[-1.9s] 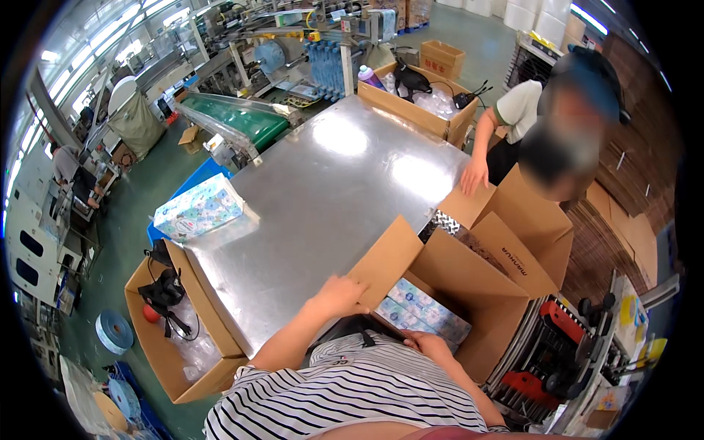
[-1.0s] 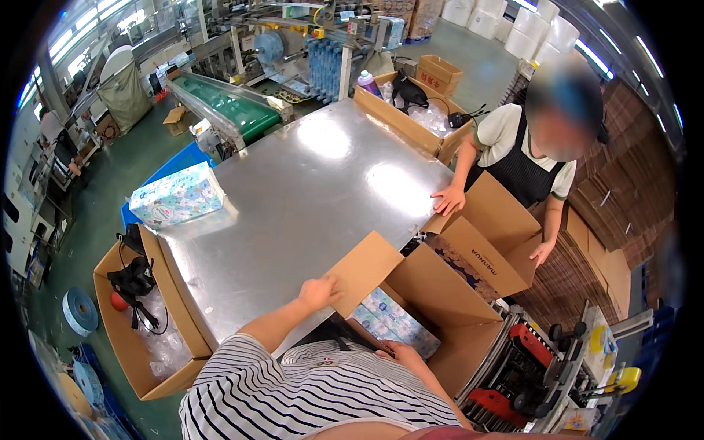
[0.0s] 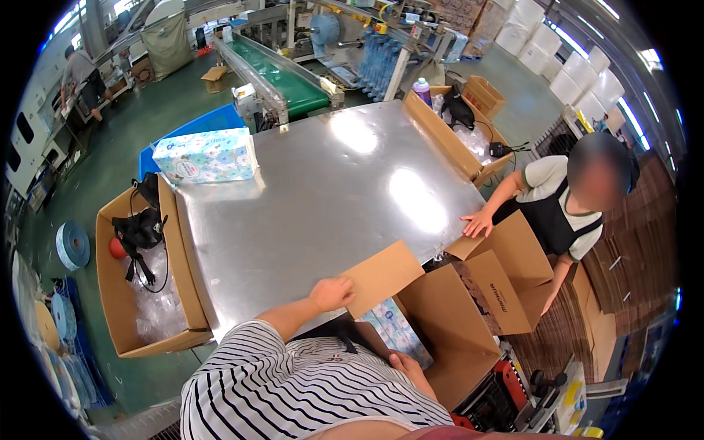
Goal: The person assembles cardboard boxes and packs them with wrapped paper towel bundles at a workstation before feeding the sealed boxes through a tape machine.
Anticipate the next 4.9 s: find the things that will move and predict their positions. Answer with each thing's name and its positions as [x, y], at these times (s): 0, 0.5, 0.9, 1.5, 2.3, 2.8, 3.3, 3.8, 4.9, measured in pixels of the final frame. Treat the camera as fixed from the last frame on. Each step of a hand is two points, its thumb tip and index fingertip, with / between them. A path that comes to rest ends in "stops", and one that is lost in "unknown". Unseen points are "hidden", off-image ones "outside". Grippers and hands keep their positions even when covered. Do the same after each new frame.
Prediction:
brown cardboard box: [427, 328] [423, 323] [423, 326] [422, 325] [419, 323] [422, 322] [419, 314] [412, 313] [415, 311]
floral paper towel pack: hidden hidden hidden [227, 52] [227, 52] [227, 52] [227, 52] [227, 52] [287, 141]
right hand: [392, 355]/[389, 354] [394, 355]/[391, 353] [393, 355]/[390, 353] [392, 356]/[389, 354] [392, 356]/[391, 352] [384, 327]/[381, 321] [349, 288]/[348, 279] [341, 172]/[356, 150] [347, 213]/[374, 175]

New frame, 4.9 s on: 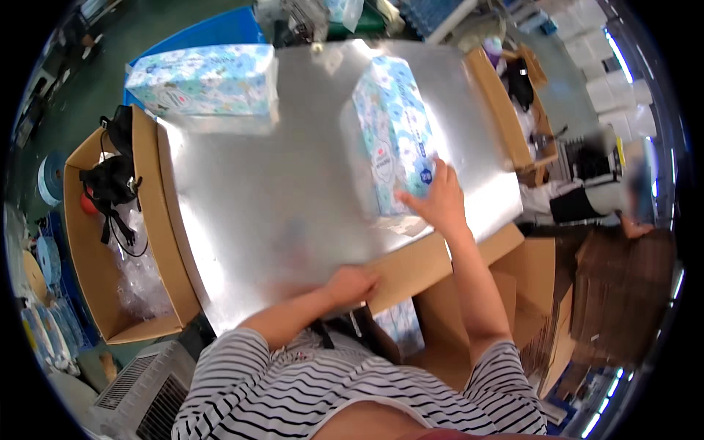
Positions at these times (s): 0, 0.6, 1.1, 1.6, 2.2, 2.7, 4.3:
brown cardboard box: [435, 313] [431, 348] [415, 277] [445, 334] [443, 331] [441, 338] [438, 342]
floral paper towel pack: [394, 134] [489, 304] [474, 376] [440, 318] [416, 294] [411, 298] [411, 298]
left hand: [374, 284]/[368, 282] [369, 279]/[365, 275] [357, 269]/[352, 265] [359, 277]/[355, 268] stops
right hand: [394, 192]/[436, 150] [457, 322]/[519, 288] [450, 390]/[488, 375] [432, 330]/[433, 308] [411, 311]/[420, 286] [370, 310]/[372, 303] [386, 346]/[395, 340]

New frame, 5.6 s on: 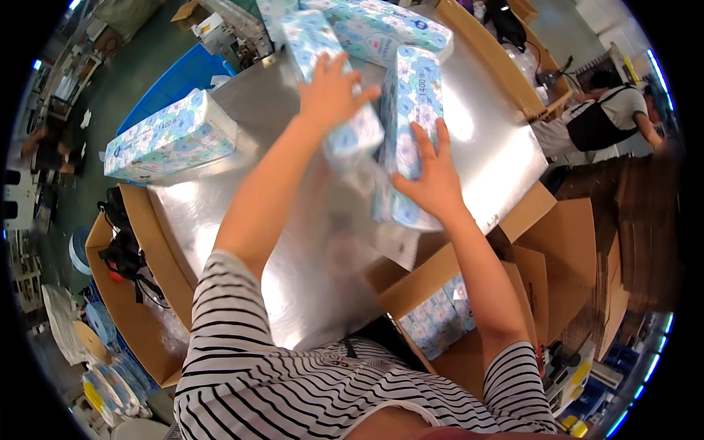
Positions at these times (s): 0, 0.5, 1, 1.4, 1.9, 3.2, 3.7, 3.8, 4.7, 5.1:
brown cardboard box: [456, 313] [456, 313] [456, 313] [456, 313] [456, 313] [456, 313] [456, 313] [456, 313] [478, 332] [478, 339]
bundle of three floral paper towel packs: [380, 115] [303, 238] [297, 241] [328, 231] [315, 214] [510, 393] [494, 358] [512, 373] [515, 365] [541, 396]
left hand: [375, 96]/[354, 82] [347, 302]/[324, 268] [352, 297]/[334, 265] [276, 264]/[280, 249] [278, 333]/[266, 277] [560, 403]/[577, 338] [519, 318]/[539, 295] [477, 341]/[510, 311] [437, 299]/[460, 270] [445, 318]/[434, 311]
right hand: [401, 178]/[423, 125] [322, 197]/[324, 135] [299, 93]/[303, 79] [411, 153]/[392, 165] [439, 178]/[407, 172] [505, 417]/[502, 393] [456, 423]/[446, 418] [482, 407]/[489, 396] [483, 354]/[500, 344] [421, 380]/[464, 366]

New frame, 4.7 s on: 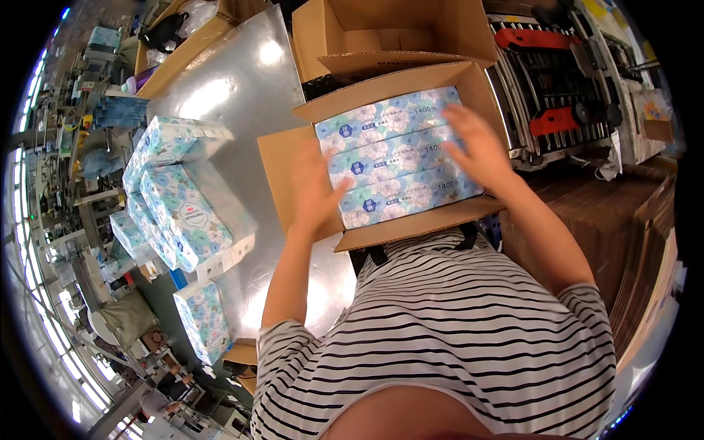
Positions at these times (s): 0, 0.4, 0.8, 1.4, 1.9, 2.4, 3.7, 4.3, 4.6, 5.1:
brown cardboard box: [391, 154] [403, 157] [409, 142] [411, 155] [491, 132] [539, 65] [633, 125] hidden hidden hidden
bundle of three floral paper towel packs: [394, 156] [451, 145] [451, 145] hidden hidden hidden hidden hidden hidden hidden
brown cardboard box: hidden hidden hidden hidden hidden hidden [666, 292] hidden [644, 335] [439, 151]
left hand: [349, 182]/[324, 152] [371, 181]/[371, 183] [363, 124]/[351, 94] [335, 165]/[316, 149] [409, 157]/[387, 149] [476, 56]/[454, 47] [463, 167]/[460, 173] [463, 166]/[464, 170] [469, 164]/[474, 165] [343, 135]/[347, 119]
right hand: [446, 145]/[447, 114] [432, 235]/[455, 171] [421, 139]/[428, 128] [448, 116]/[461, 114] [497, 85]/[498, 95] [516, 57]/[522, 43] [650, 249]/[664, 251] [607, 355]/[621, 343] unknown

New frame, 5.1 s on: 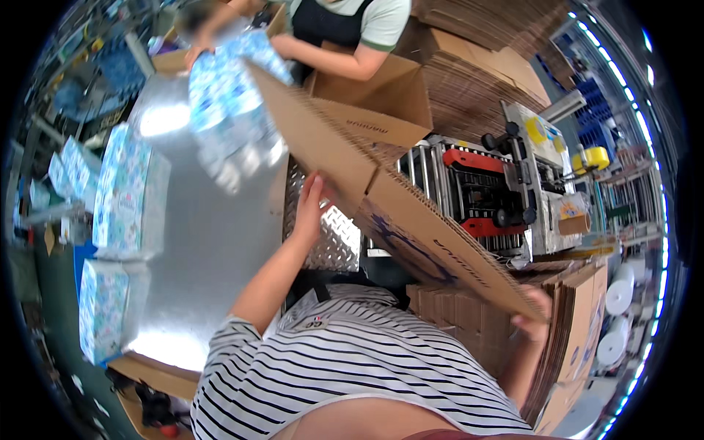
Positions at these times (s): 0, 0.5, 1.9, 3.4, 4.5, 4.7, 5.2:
brown cardboard box: [391, 203] [367, 224] [408, 226] [389, 210] [345, 218] stops
bundle of three floral paper towel packs: hidden hidden hidden [137, 197] [137, 197] [134, 198] [146, 211]
left hand: [315, 179]/[317, 172] [343, 148]/[304, 113] [445, 199]/[461, 166] [343, 196]/[325, 164] [228, 195]/[220, 179] [124, 190]/[109, 186] [160, 252]/[126, 241]
right hand: [513, 323]/[522, 294] [451, 329]/[426, 301] [469, 231]/[474, 217] [390, 234]/[370, 233] [448, 214]/[447, 193] [351, 200]/[346, 173] [118, 187]/[116, 171]

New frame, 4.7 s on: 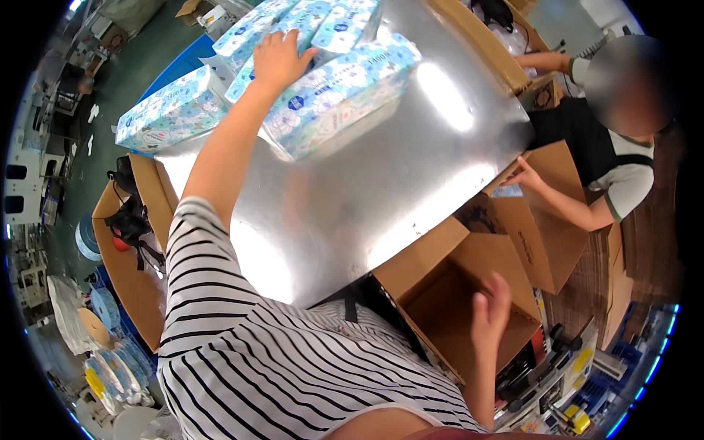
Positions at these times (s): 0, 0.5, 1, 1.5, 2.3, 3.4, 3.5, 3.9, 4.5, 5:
bundle of three floral paper towel packs: [319, 71] [320, 95] [318, 137] [324, 141] [330, 181] [525, 316] [540, 333] [491, 346] [461, 308] [447, 295]
left hand: [319, 56]/[306, 34] [293, 142]/[272, 97] [283, 178]/[261, 127] [298, 153]/[291, 114] [264, 182]/[274, 170] [453, 304]/[477, 244] [489, 338]/[539, 278] [558, 344]/[546, 310] [498, 304]/[496, 288] [406, 290]/[457, 261]
right hand: [477, 295]/[495, 273] [315, 46]/[325, 30] [377, 93]/[408, 68] [385, 117]/[399, 105] [393, 155]/[383, 155] [530, 378]/[529, 351] [525, 386]/[525, 358] [482, 401]/[476, 378] [460, 361]/[482, 345] [446, 338]/[478, 298]

